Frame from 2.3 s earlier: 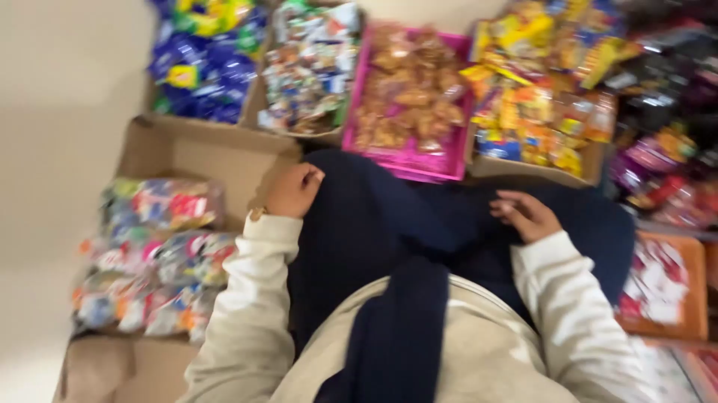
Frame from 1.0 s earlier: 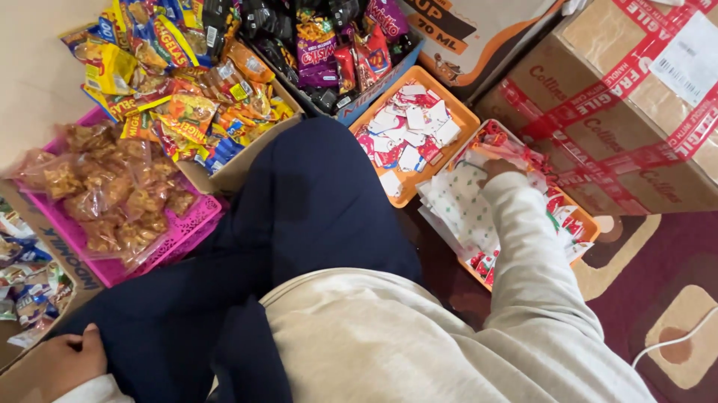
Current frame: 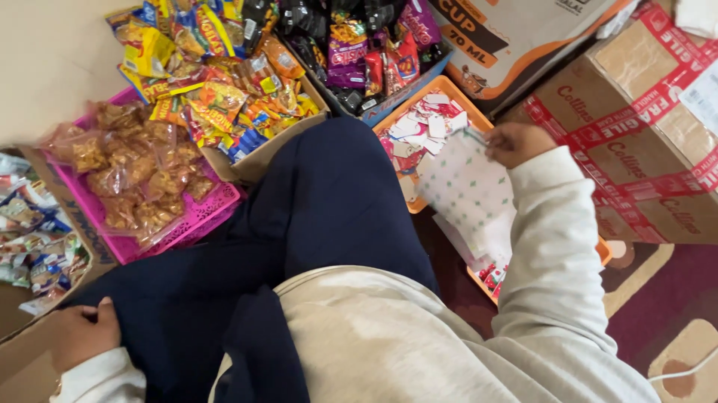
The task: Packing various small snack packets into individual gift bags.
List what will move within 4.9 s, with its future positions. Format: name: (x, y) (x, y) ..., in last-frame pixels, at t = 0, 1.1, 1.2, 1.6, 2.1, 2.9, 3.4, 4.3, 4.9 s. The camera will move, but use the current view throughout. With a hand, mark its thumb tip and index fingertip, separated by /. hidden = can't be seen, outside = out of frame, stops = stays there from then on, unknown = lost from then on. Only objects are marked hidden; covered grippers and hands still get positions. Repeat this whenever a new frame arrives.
translucent gift bag with green cactus print: (467, 185) (229, 255) (232, 256) (201, 241) (258, 249) (245, 248) (237, 261) (244, 250) (245, 263)
black snack packet: (255, 19) (255, 19) (255, 19) (255, 19) (255, 19) (255, 19) (255, 19) (282, 26) (238, 217)
left hand: (105, 303)/(98, 322) (170, 270)/(182, 268) (153, 276)/(174, 270) (113, 303)/(25, 305) (234, 293)/(231, 271) (228, 281)/(223, 264) (207, 297)/(201, 248) (214, 267)/(209, 231) (237, 273)/(222, 241)
right hand: (491, 156)/(486, 138) (297, 235)/(263, 205) (277, 239)/(271, 237) (253, 245)/(241, 244) (261, 301)/(256, 281) (268, 284)/(259, 265) (309, 108)/(299, 89) (289, 39)/(313, 50) (261, 232)/(241, 179)

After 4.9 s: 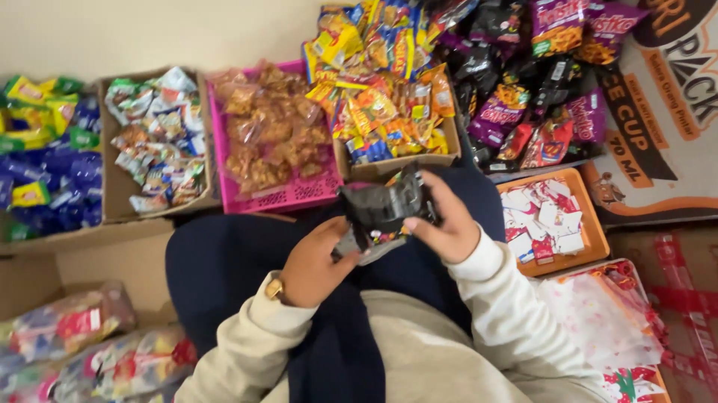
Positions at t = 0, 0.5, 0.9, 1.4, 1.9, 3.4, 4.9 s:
translucent gift bag with green cactus print: (365, 246) (368, 281) (354, 259) (337, 260) (309, 261) (342, 253) (354, 239)
black snack packet: (385, 206) (344, 255) (364, 238) (334, 264) (322, 267) (338, 253) (342, 236)
left hand: (359, 252)/(358, 220) (373, 281)/(341, 289) (334, 270)/(348, 239) (325, 275)/(329, 233) (331, 283)/(322, 239) (336, 274)/(334, 231) (317, 259)/(329, 214)
right hand: (402, 228)/(409, 178) (373, 256)/(389, 209) (404, 246)/(422, 181) (360, 272)/(358, 245) (353, 272)/(331, 249) (377, 236)/(386, 235) (413, 138)/(403, 135)

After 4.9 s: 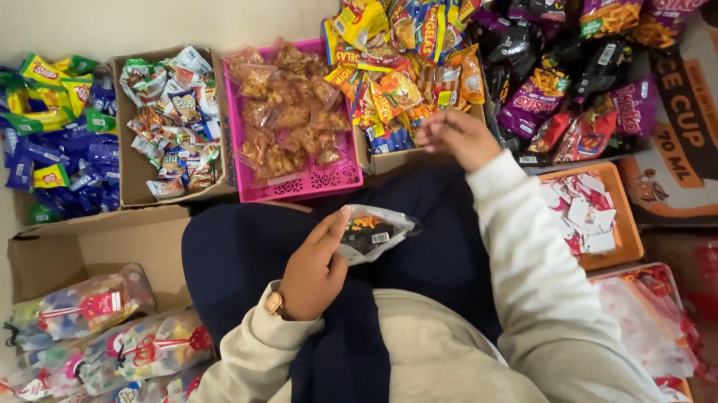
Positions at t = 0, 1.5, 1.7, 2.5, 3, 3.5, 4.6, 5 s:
translucent gift bag with green cactus print: (374, 234) (368, 255) (368, 239) (376, 237) (380, 243) (379, 249) (350, 254) (353, 262)
blue and yellow Migelas packet: (389, 137) (379, 235) (385, 247) (382, 246) (378, 251) (373, 260) (366, 281) (366, 280)
left hand: (334, 253)/(349, 207) (349, 257)/(365, 211) (351, 255)/(359, 208) (371, 269)/(366, 218) (366, 281)/(360, 217) (361, 271)/(360, 258) (359, 281)/(375, 252) (357, 264)/(365, 238)
right hand: (436, 127)/(425, 124) (401, 257)/(379, 211) (404, 264)/(382, 232) (384, 264)/(377, 230) (376, 258)/(372, 239) (376, 277)/(367, 254) (361, 302)/(363, 274) (388, 267)/(385, 255)

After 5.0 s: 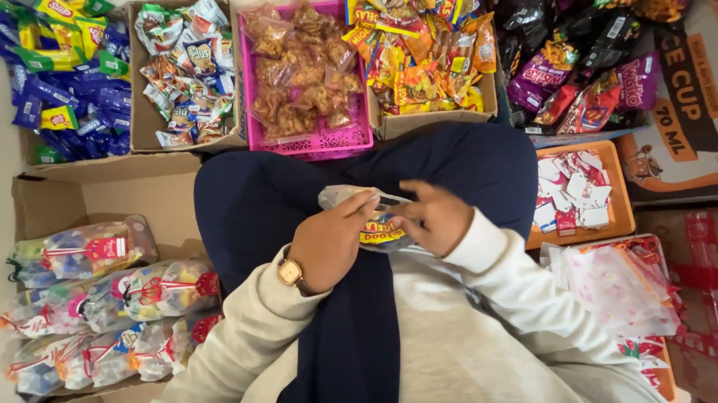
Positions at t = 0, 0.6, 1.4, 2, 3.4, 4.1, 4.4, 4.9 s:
translucent gift bag with green cactus print: (365, 215) (355, 185) (339, 167) (331, 161) (351, 174) (348, 199) (340, 197) (348, 199)
blue and yellow Migelas packet: (379, 228) (362, 200) (340, 180) (330, 174) (362, 198) (355, 210) (362, 207) (358, 201)
small white and brown snack packet: hidden hidden hidden (195, 107) (346, 187) (345, 197) (345, 201) (346, 191)
left hand: (368, 218)/(378, 192) (335, 210)/(351, 190) (238, 137)/(225, 106) (202, 127)/(190, 96) (323, 193)/(330, 191) (344, 189)/(341, 186) (358, 208)/(347, 179) (350, 198)/(335, 172)
right hand: (397, 225)/(394, 214) (391, 197)/(382, 186) (365, 180)/(362, 151) (358, 177)/(355, 144) (383, 202)/(364, 166) (376, 212)/(349, 177) (364, 201)/(350, 170) (363, 199)/(341, 176)

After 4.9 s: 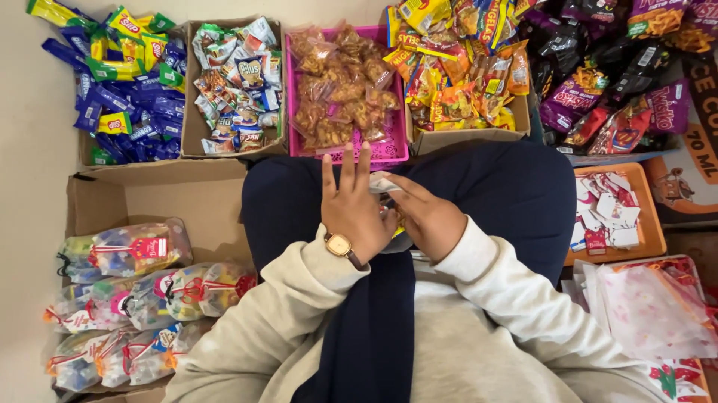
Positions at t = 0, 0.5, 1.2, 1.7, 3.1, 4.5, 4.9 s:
translucent gift bag with green cactus print: (390, 210) (391, 197) (380, 168) (359, 164) (362, 204) (414, 221) (413, 209)
blue and yellow Migelas packet: (400, 213) (396, 207) (381, 177) (359, 172) (376, 208) (418, 229) (408, 222)
small white and brown snack packet: (389, 203) (390, 193) (377, 165) (358, 161) hidden hidden (409, 205)
blue wafer packet: hidden hidden hidden (144, 146) (328, 222) hidden (429, 216)
left hand: (390, 210)/(377, 184) (373, 204)/(389, 184) (213, 166)/(202, 155) (177, 164)/(165, 153) (311, 225)/(328, 228) (413, 211)/(424, 201) (381, 240)/(385, 218)
right hand: (405, 211)/(385, 188) (425, 197)/(410, 174) (414, 170)/(409, 143) (385, 165)/(383, 142) (389, 214)/(375, 180) (428, 236)/(419, 194) (452, 218)/(439, 190)

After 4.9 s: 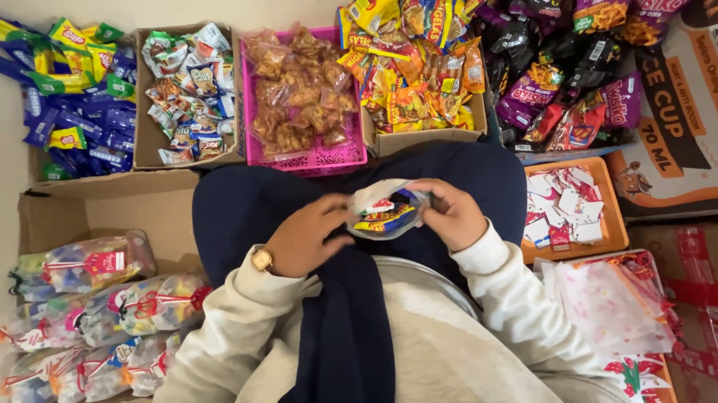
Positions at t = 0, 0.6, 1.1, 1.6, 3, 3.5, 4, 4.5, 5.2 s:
translucent gift bag with green cactus print: (384, 209) (367, 204) (369, 207) (378, 207) (370, 206) (369, 207) (369, 210) (375, 213) (375, 217)
blue and yellow Migelas packet: (379, 223) (361, 207) (370, 206) (380, 206) hidden hidden hidden hidden hidden
small white and brown snack packet: (379, 206) (353, 199) (358, 203) (361, 200) hidden hidden hidden hidden hidden
blue wafer packet: (398, 216) (379, 200) (382, 198) (385, 196) hidden hidden hidden hidden hidden
left hand: (353, 242)/(356, 220) (317, 217)/(327, 205) (318, 217)/(328, 212) (368, 225)/(366, 214) (345, 217)/(348, 203) (339, 207)/(340, 201) (340, 214)/(341, 208) (346, 216)/(347, 210) (346, 218)/(348, 210)
right hand: (421, 216)/(407, 190) (425, 187)/(428, 169) (417, 190)/(411, 181) (417, 188)/(421, 174) (426, 188)/(427, 171) (397, 193)/(397, 193) (484, 182)/(477, 175) (514, 216)/(517, 216) (518, 206)/(519, 207)

